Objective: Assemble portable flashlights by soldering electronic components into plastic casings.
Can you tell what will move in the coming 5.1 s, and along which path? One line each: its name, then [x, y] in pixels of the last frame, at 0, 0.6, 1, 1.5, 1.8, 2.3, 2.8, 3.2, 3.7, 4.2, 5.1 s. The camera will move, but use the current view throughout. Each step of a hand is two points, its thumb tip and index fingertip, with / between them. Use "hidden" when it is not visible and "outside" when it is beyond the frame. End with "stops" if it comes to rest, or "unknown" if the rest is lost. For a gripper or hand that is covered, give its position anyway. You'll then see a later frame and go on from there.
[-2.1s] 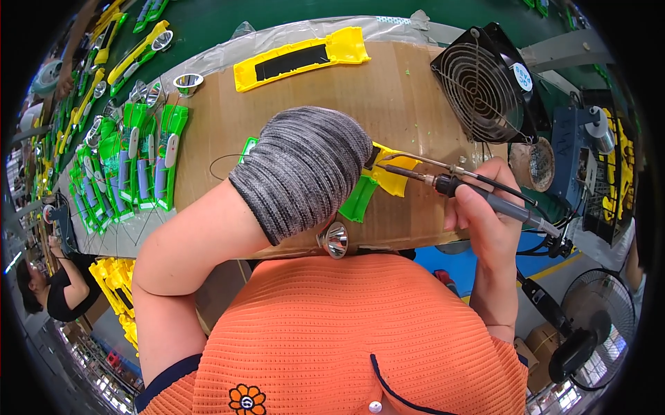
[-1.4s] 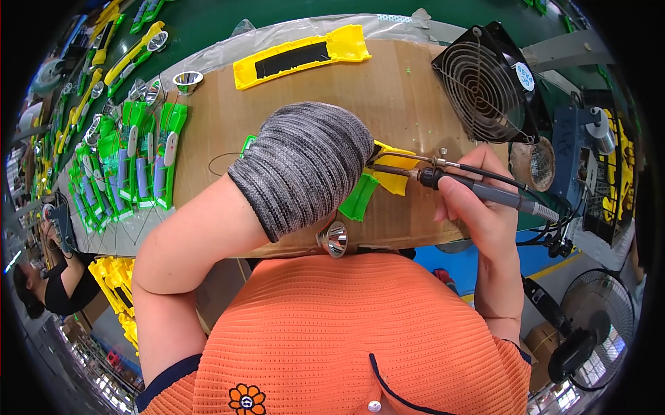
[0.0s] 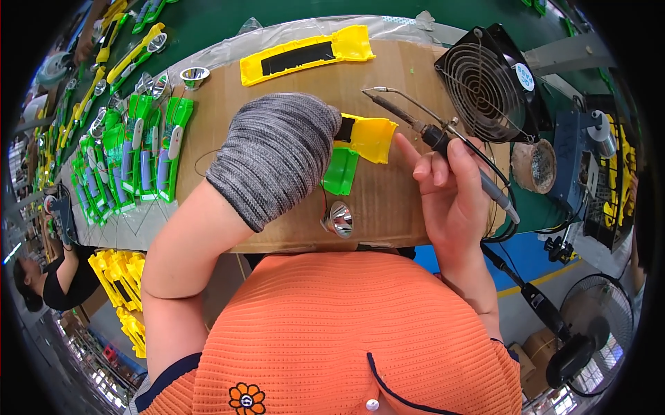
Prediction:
soldering iron: [453, 153] [468, 174] [470, 174] [439, 217] [418, 214] [408, 212] [407, 211] [423, 212] [464, 187] [474, 189] [469, 191]
yellow casing with black panel: [348, 131] [320, 122] [320, 122] [320, 122] [320, 122] [320, 122] [320, 122] [320, 122] [328, 127] [263, 24] [161, 25]
green casing with battery and reflector: [334, 168] [334, 168] [334, 168] [289, 163] [308, 167] [315, 167] [316, 166] [317, 168] [302, 166] [266, 43] [159, 41]
left hand: [330, 137]/[325, 129] [328, 242]/[356, 227] [350, 234]/[371, 215] [258, 180]/[264, 163] [292, 181]/[292, 172] [289, 178]/[293, 168] [288, 179]/[292, 170] [287, 179]/[293, 169] [288, 122]/[302, 97] [220, 75]/[252, 18] [137, 14]/[128, 13]
right hand: [458, 143]/[454, 150] [474, 166]/[470, 172] [480, 171]/[477, 176] [445, 217]/[448, 206] [421, 210]/[430, 202] [404, 208]/[414, 203] [402, 207]/[411, 201] [423, 206]/[433, 202] [475, 187]/[474, 194] [486, 187]/[483, 203] [479, 190]/[476, 199]

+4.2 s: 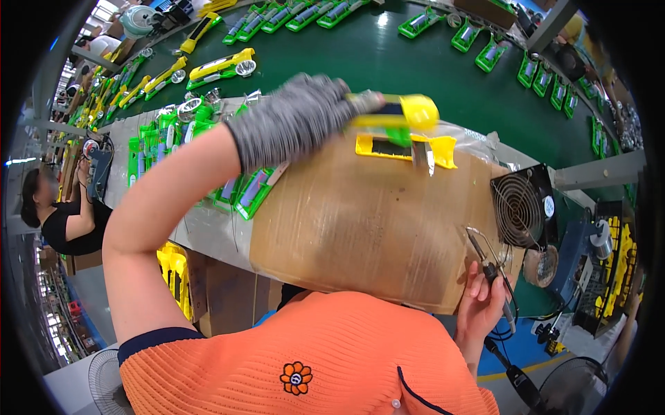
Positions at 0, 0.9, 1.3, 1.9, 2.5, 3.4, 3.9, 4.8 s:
soldering iron: [492, 276] [488, 277] [489, 280] [458, 295] [448, 277] [452, 279] [489, 279] [493, 259]
yellow casing with black panel: [387, 110] [293, 58] stops
green casing with battery and reflector: [380, 124] [286, 73] stops
yellow casing with black panel: [403, 149] [403, 149] [403, 149] [403, 149] [403, 149] [403, 149] [403, 149] [436, 213]
green casing with battery and reflector: hidden [248, 19] [355, 190] [385, 235] [389, 234] [390, 236] [389, 235] [402, 241]
left hand: [330, 131]/[377, 98] [248, 22]/[238, 15] [321, 184]/[338, 164] [381, 231]/[388, 223] [375, 237]/[384, 227] [370, 238]/[381, 228] [373, 236]/[383, 224] [406, 222]/[419, 216]
right hand: [501, 275]/[496, 287] [496, 277]/[491, 284] [499, 284]/[493, 289] [461, 295]/[466, 286] [446, 276]/[457, 273] [451, 278]/[461, 275] [497, 279]/[495, 281] [496, 257]/[498, 257]

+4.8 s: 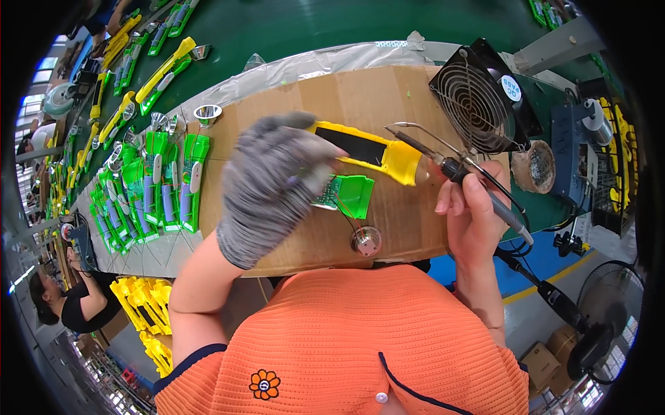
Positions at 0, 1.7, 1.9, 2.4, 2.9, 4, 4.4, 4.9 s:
soldering iron: [465, 179] [441, 193] [441, 193] [441, 188] [455, 194] [473, 202] [466, 199] [482, 205]
yellow casing with black panel: [359, 148] [393, 176] [392, 177] [392, 175] [397, 179] [398, 175] [386, 164] [395, 170]
left hand: [331, 171]/[340, 160] [338, 162]/[335, 161] [336, 164]/[334, 162] [337, 162]/[338, 158] [335, 169]/[340, 162] [338, 189]/[351, 173] [379, 184]/[385, 170] [388, 186]/[388, 178]
right hand: [468, 176]/[472, 175] [437, 191]/[446, 186] [435, 190]/[444, 185] [436, 184]/[445, 181] [451, 190]/[460, 184] [477, 201]/[478, 201] [473, 198]/[471, 199] [482, 202]/[487, 198]

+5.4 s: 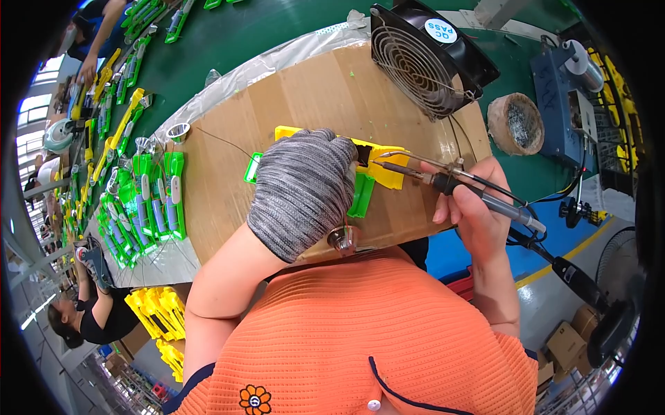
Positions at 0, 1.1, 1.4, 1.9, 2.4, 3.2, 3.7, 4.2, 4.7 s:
soldering iron: [461, 191] [458, 190] [455, 185] [464, 187] [415, 138] [416, 200] [401, 205] [390, 206] [391, 207]
yellow casing with black panel: [355, 154] [357, 155] [358, 154] [361, 155] [317, 134] [287, 134] stops
green casing with battery and reflector: [357, 194] [357, 194] [357, 194] [357, 194] [357, 194] [287, 174] [307, 176] stops
left hand: [346, 167]/[345, 160] [348, 165]/[342, 158] [349, 165]/[343, 159] [352, 166]/[347, 161] [311, 145]/[306, 142] [255, 185]/[256, 169] [279, 195]/[283, 185] stops
right hand: [458, 186]/[468, 184] [454, 191]/[465, 185] [457, 182]/[459, 183] [474, 190]/[472, 185] [422, 136]/[424, 133] [420, 196]/[424, 193] [396, 204]/[412, 196] [382, 206]/[398, 198] [384, 206]/[400, 198]

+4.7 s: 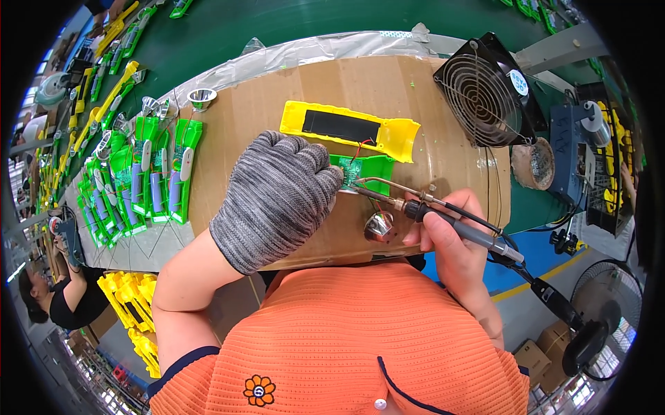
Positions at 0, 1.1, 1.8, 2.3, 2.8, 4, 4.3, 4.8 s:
soldering iron: [434, 219] [488, 187] [483, 155] [467, 157] [472, 153] [477, 157] [491, 181] [487, 183]
yellow casing with black panel: [348, 129] [288, 54] [143, 51] stops
green casing with battery and reflector: [347, 172] [295, 78] [135, 78] stops
bunch of yellow casings: hidden hidden [170, 297] [170, 297] [171, 293] [104, 216] [308, 104] [311, 101]
left hand: [321, 191]/[330, 175] [264, 91]/[294, 33] [57, 239]/[48, 223] [158, 297]/[134, 293] [181, 302]/[144, 282] [126, 255]/[101, 253] [301, 146]/[295, 112] [312, 141]/[319, 133]
right hand: [429, 218]/[442, 212] [495, 189]/[495, 193] [492, 160]/[488, 181] [487, 168]/[480, 162] [492, 157]/[477, 151] [488, 164]/[488, 171] [495, 184]/[500, 189] [492, 188]/[495, 188]

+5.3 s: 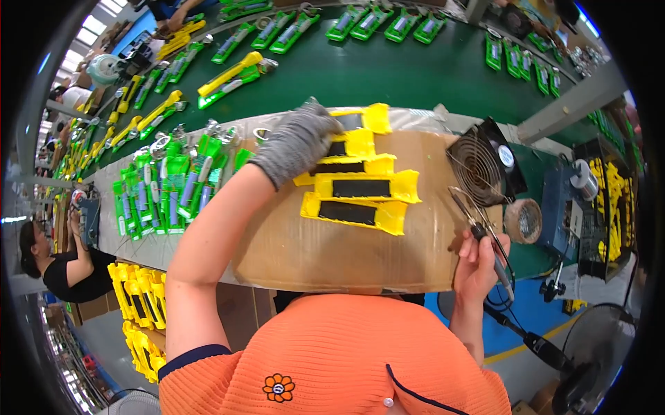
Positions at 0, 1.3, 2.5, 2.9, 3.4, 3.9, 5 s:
soldering iron: [482, 236] [488, 237] [423, 279] [413, 272] [408, 272] [425, 269] [461, 259]
green casing with battery and reflector: hidden [336, 259] [337, 253] [339, 252] [340, 252] [340, 251] [302, 239]
left hand: [326, 134]/[335, 131] [294, 263]/[317, 237] [330, 263]/[332, 253] [332, 258]/[338, 251] [334, 256]/[336, 250] [332, 256]/[334, 248] [376, 265]/[387, 261]
right hand: [486, 238]/[488, 242] [494, 240]/[493, 245] [423, 277]/[432, 274] [412, 271]/[422, 268] [403, 271]/[415, 266] [422, 268]/[431, 263] [469, 256]/[469, 255]

